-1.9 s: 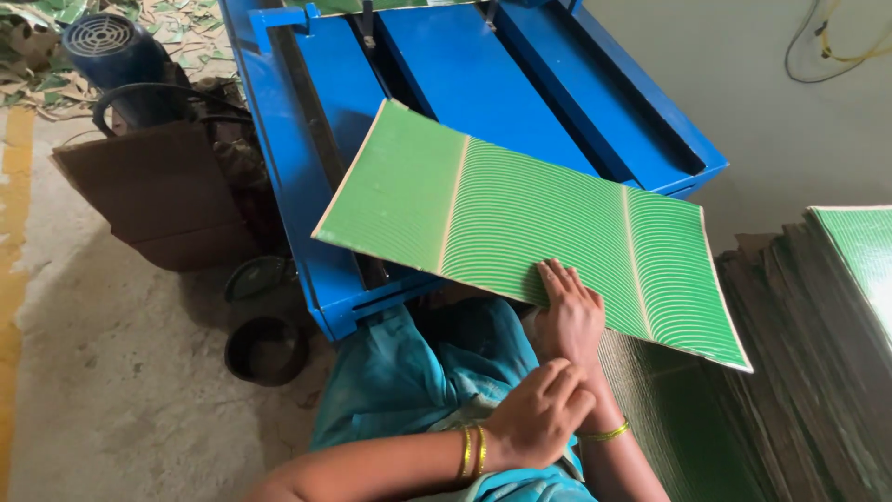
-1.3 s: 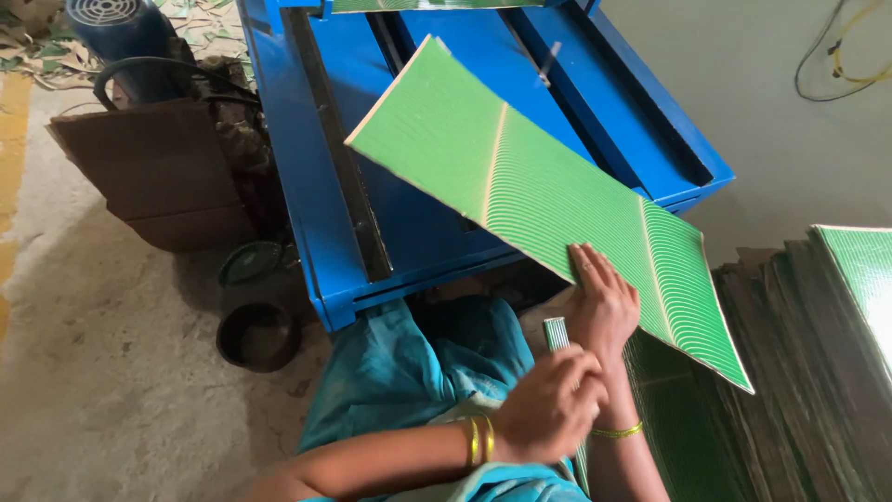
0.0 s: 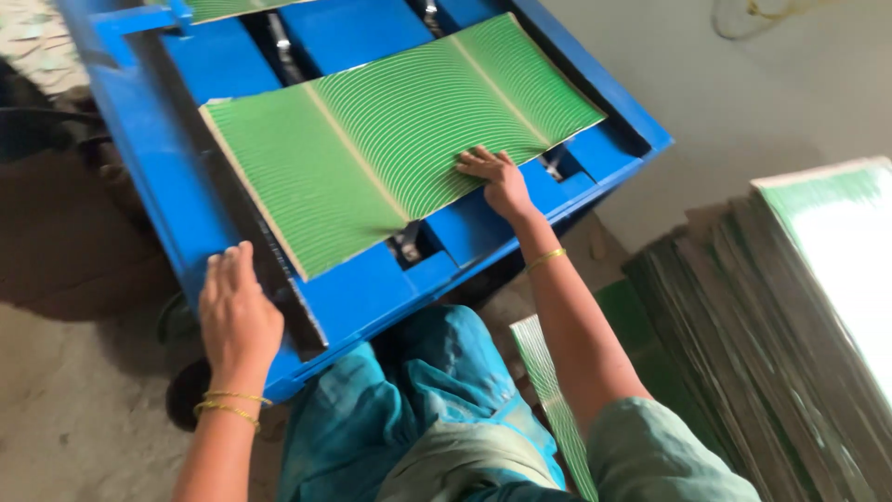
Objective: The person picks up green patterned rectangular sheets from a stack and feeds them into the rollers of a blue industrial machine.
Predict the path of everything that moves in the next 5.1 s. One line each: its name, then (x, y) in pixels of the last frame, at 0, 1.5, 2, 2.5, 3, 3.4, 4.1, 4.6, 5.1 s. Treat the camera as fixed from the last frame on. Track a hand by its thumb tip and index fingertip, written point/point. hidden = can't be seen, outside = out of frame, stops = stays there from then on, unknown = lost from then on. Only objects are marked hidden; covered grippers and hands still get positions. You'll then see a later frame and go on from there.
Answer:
green leaf-patterned sheet: (411, 139) (237, 11) stops
green leaf-patterned sheet: (843, 258) outside (748, 250) (319, 376) (274, 437) outside hidden (393, 121) (423, 146)
left hand: (253, 287)/(246, 244) (238, 253)/(231, 231) (258, 251)/(232, 225) (246, 254)/(214, 228) (236, 286)/(200, 264) (252, 280)/(213, 254) (278, 252)/(236, 223) (248, 265)/(227, 227) (233, 262)/(218, 227)
right hand: (495, 190)/(460, 162) (829, 355)/(856, 357) (759, 298)/(743, 283) (452, 355)/(420, 320) (431, 352)/(392, 326) (487, 366)/(452, 343) (597, 326)/(563, 294) (477, 130)/(456, 121) (471, 212)/(442, 179)

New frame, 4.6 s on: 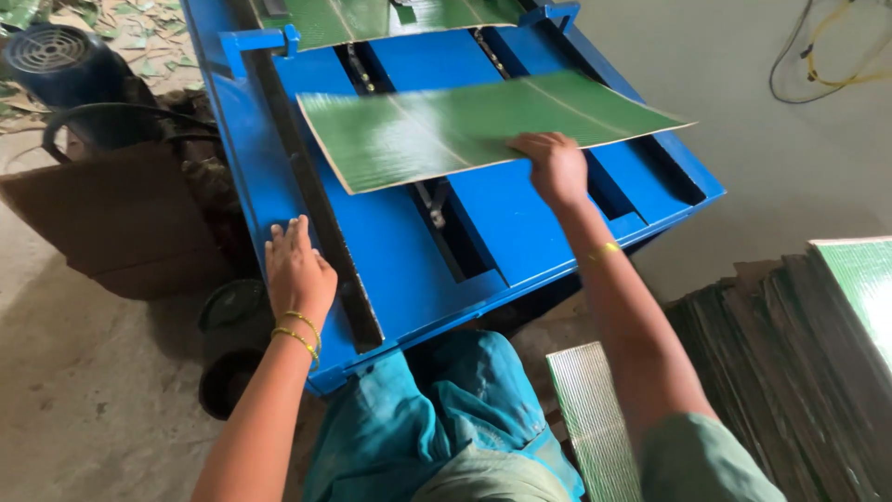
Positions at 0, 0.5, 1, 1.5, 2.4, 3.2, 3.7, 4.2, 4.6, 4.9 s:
green leaf-patterned sheet: (481, 125) (469, 156) (379, 5) stops
green leaf-patterned sheet: (861, 293) (861, 293) outside outside (624, 262) (344, 355) hidden hidden (340, 173) (473, 86)
left hand: (313, 253)/(300, 218) (303, 248)/(295, 215) (294, 243)/(285, 222) (289, 244)/(289, 228) (317, 243)/(301, 214) unknown
right hand: (529, 154)/(511, 144) (513, 230)/(489, 198) (817, 345)/(855, 332) outside/(881, 430) (682, 326)/(682, 295) (462, 357)/(430, 318) (561, 353)/(529, 329) (582, 347)/(551, 323) (581, 219)/(560, 201) (539, 125)/(521, 120)

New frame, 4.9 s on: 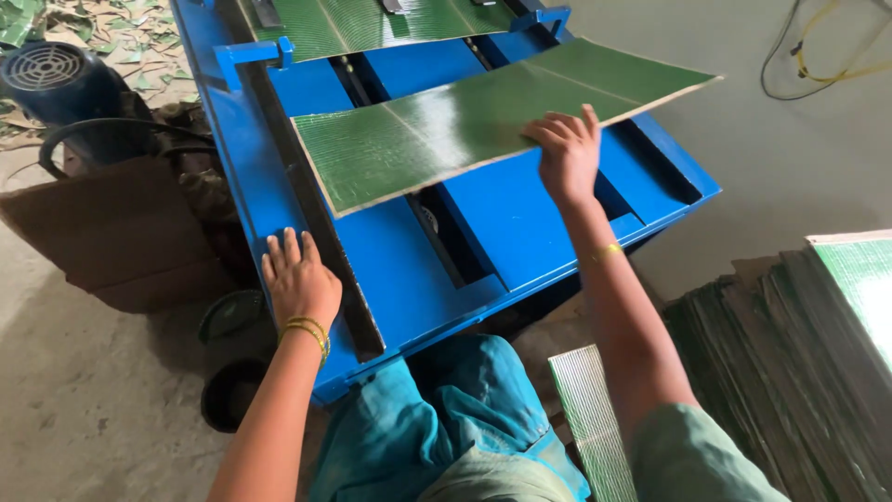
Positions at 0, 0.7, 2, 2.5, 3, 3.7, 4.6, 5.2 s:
green leaf-patterned sheet: (495, 119) (481, 144) (376, 76) stops
green leaf-patterned sheet: (859, 286) (859, 286) (859, 286) (862, 281) (864, 278) (441, 336) (474, 370) (509, 183)
left hand: (318, 264)/(302, 233) (319, 259)/(304, 229) (331, 267)/(313, 237) (332, 272)/(318, 245) (323, 274)/(309, 246) (314, 287)/(293, 255) (323, 285)/(288, 256) (323, 276)/(308, 247)
right hand: (543, 135)/(526, 130) (527, 203)/(496, 182) unknown

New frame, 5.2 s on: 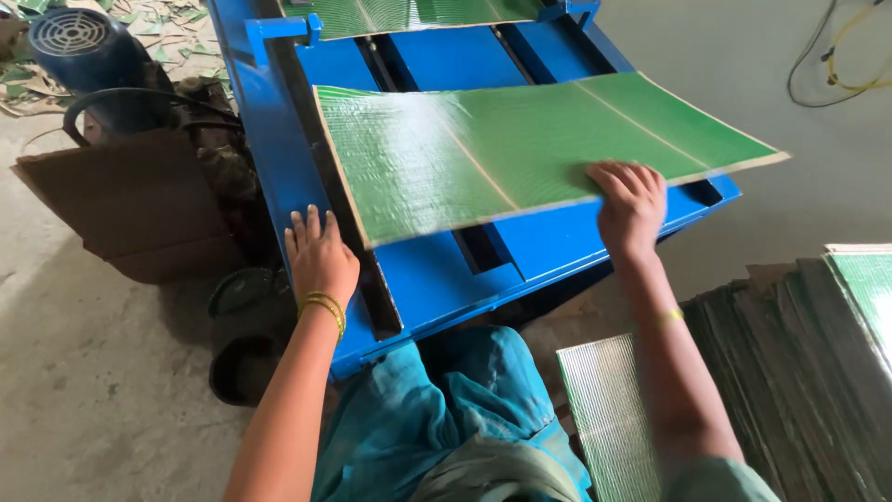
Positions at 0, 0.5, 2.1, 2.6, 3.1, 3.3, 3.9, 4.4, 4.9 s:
green leaf-patterned sheet: (530, 146) (476, 118) (458, 10) stops
green leaf-patterned sheet: (867, 296) (867, 296) outside (834, 329) (679, 223) (475, 281) (543, 227) (567, 208) (645, 135)
left hand: (338, 242)/(326, 213) (335, 242)/(322, 211) (317, 236)/(316, 230) (346, 234)/(335, 205) (346, 234)/(337, 202) (352, 232)/(338, 205) (367, 224)/(342, 192) (371, 236)/(361, 206) (346, 236)/(334, 204)
right hand: (610, 187)/(592, 168) (528, 176)/(506, 148) (867, 416)/(860, 416) unknown

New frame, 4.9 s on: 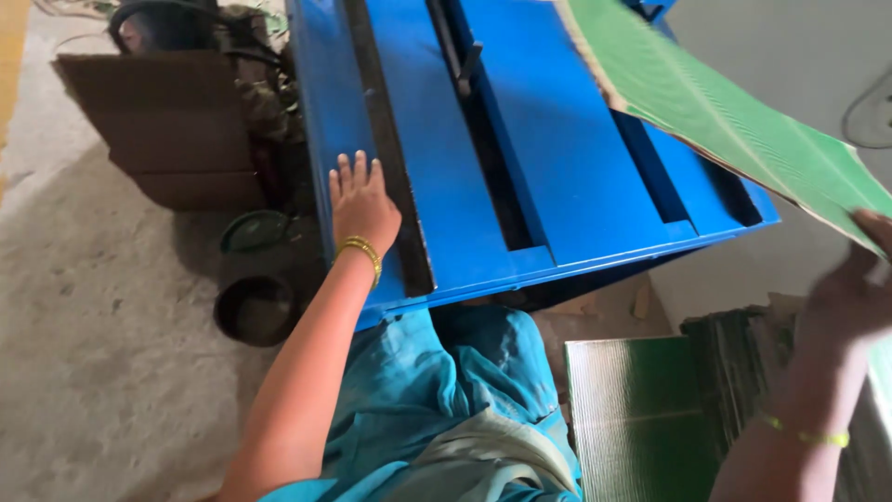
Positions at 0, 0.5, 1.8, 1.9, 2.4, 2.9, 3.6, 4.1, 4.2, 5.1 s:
green leaf-patterned sheet: (732, 119) (556, 58) outside stops
green leaf-patterned sheet: (883, 323) (883, 323) outside outside outside outside outside (519, 278) (490, 274) (494, 277)
left hand: (383, 194)/(374, 160) (376, 197)/(366, 164) (335, 186)/(334, 164) (334, 186)/(333, 165) (330, 189)/(330, 167) (332, 186)/(332, 169) (373, 177)/(361, 147) (254, 235)/(284, 242) (240, 241)/(266, 246) (267, 229)/(284, 231)
right hand: (851, 235)/(858, 219) (610, 125)/(585, 108) outside outside/(884, 415) (878, 423)/(861, 427) (853, 419)/(878, 430) outside (549, 378)/(535, 360) (547, 363)/(529, 341) (579, 318)/(577, 294)

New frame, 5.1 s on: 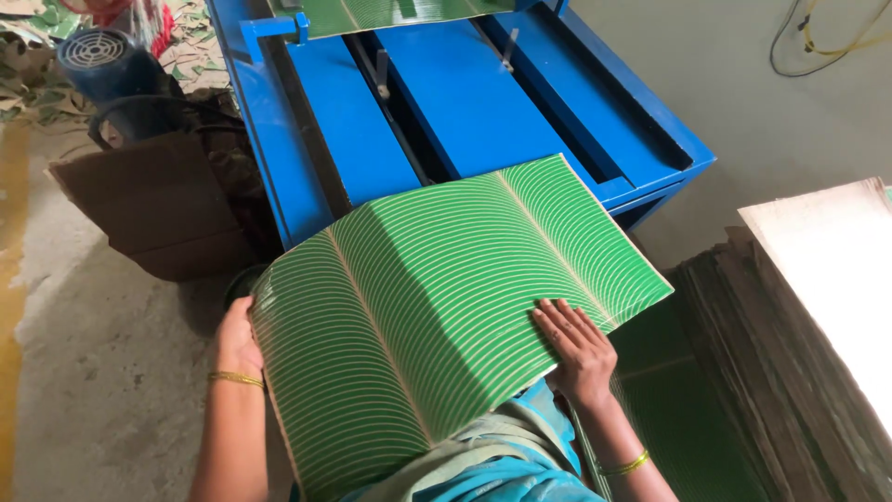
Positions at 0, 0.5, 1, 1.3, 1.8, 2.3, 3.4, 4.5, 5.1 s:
green leaf-patterned sheet: (446, 307) (495, 191) (475, 101) (464, 113) (492, 135) stops
green leaf-patterned sheet with plain beige back: (833, 279) (833, 279) (833, 279) (833, 279) (833, 279) outside (524, 328) (419, 291) (448, 288)
left hand: (249, 294)/(266, 293) (272, 202)/(289, 196) (309, 229)/(298, 199) (304, 230)/(297, 199) (298, 231)/(302, 210) (302, 223)/(313, 212) (312, 388)/(303, 369) (270, 423)/(271, 392) (311, 411)/(262, 357)
right hand: (543, 329)/(534, 307) (586, 232)/(580, 217) (523, 142)/(502, 127) (506, 185)/(482, 157) (677, 260)/(691, 229) outside (529, 252)/(529, 222) (490, 332)/(460, 308) (519, 339)/(490, 313)

